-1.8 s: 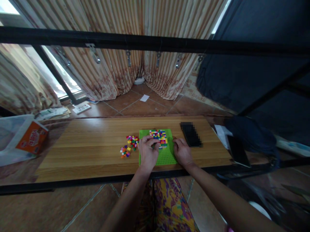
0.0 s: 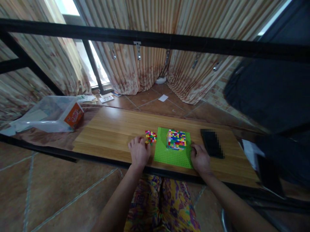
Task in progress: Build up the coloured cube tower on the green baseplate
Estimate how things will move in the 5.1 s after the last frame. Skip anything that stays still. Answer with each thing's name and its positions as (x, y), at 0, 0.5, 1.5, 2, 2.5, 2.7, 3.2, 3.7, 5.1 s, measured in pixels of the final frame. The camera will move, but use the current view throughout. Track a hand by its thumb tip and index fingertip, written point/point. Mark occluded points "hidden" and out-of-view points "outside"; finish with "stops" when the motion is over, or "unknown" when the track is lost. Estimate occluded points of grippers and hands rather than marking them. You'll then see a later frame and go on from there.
small yellow cube: hidden (160, 145) (172, 142) (173, 141) (172, 140) hidden hidden hidden hidden
left hand: (148, 144)/(147, 141) (159, 146)/(162, 143) (172, 144)/(173, 143) (173, 142)/(174, 142) (173, 142)/(172, 140) (173, 142)/(170, 138) (173, 142)/(170, 140) (141, 149)/(143, 143) (170, 142)/(173, 143)

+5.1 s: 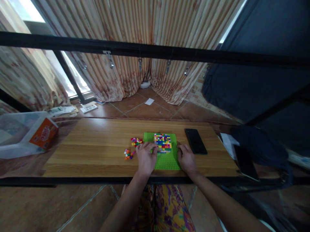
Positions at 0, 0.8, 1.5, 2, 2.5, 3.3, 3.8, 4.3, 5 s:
left hand: (156, 148)/(159, 148) (157, 147)/(156, 144) (132, 156)/(133, 153) (133, 154)/(135, 153) (133, 153)/(134, 150) (133, 153)/(136, 150) (141, 151)/(142, 146) (135, 152)/(136, 148) (138, 147)/(141, 146)

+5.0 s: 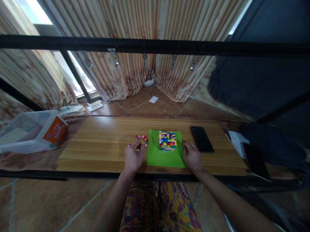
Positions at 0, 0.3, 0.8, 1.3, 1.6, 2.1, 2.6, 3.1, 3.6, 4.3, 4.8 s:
small building cube: hidden hidden hidden hidden (151, 143) (158, 142) stops
left hand: (143, 144)/(146, 144) (142, 145)/(144, 147) (140, 146)/(143, 143) (140, 145)/(143, 142) (152, 145)/(153, 148) (157, 145)/(160, 143) (160, 145)/(160, 142) (160, 146)/(160, 141) (157, 147)/(158, 140) (161, 145)/(160, 140) (157, 147)/(158, 141)

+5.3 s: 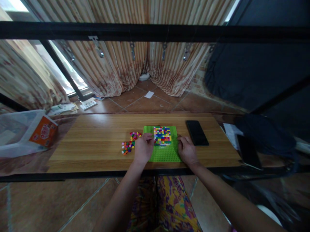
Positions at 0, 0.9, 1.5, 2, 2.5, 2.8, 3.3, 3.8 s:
small building cube: hidden hidden hidden hidden (126, 153) (132, 151) (150, 140) (156, 138)
left hand: (153, 141)/(154, 136) (155, 138)/(155, 135) (128, 154)/(128, 151) (124, 158)/(126, 155) (126, 155)/(128, 153) (132, 154)/(133, 150) (149, 144)/(152, 142) (154, 140)/(156, 141)

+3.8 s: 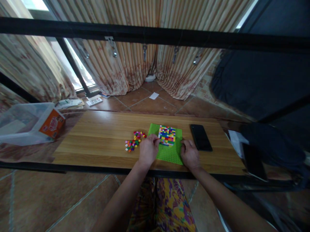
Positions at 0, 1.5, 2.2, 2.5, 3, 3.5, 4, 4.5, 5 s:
small building cube: hidden hidden hidden (146, 137) (158, 138) (159, 138) (160, 138) (160, 140) hidden
left hand: (158, 140)/(159, 142) (154, 139)/(156, 140) (146, 143)/(150, 141) (149, 142)/(151, 142) (158, 140)/(158, 138) (158, 139)/(160, 140) (158, 139)/(160, 140) (158, 139)/(160, 142) (157, 141)/(160, 138)

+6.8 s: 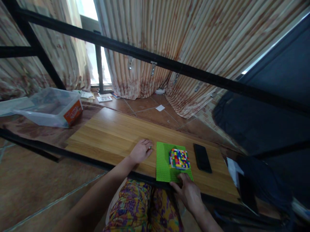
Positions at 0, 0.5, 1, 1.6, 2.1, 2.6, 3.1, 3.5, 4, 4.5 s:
bunch of loose coloured cubes: (149, 148) (148, 154) stops
small building cube: hidden hidden (151, 152) (170, 155) (174, 151) (173, 150) (174, 149) (175, 149) hidden hidden
left hand: (152, 150)/(154, 148) (147, 150)/(151, 144) (146, 148)/(149, 142) (146, 147)/(148, 142) (147, 147)/(149, 143) (147, 148)/(149, 143) (147, 148)/(149, 144) (147, 149)/(149, 144) (146, 147)/(149, 143) (145, 145)/(148, 142)
right hand: (173, 182)/(177, 181) (158, 163)/(154, 162) (152, 155)/(149, 155) (170, 157)/(168, 158) (175, 152)/(174, 153) (176, 151)/(174, 151) (175, 152)/(175, 149) (174, 153)/(174, 150) (177, 149)/(177, 147) (149, 162)/(145, 161)

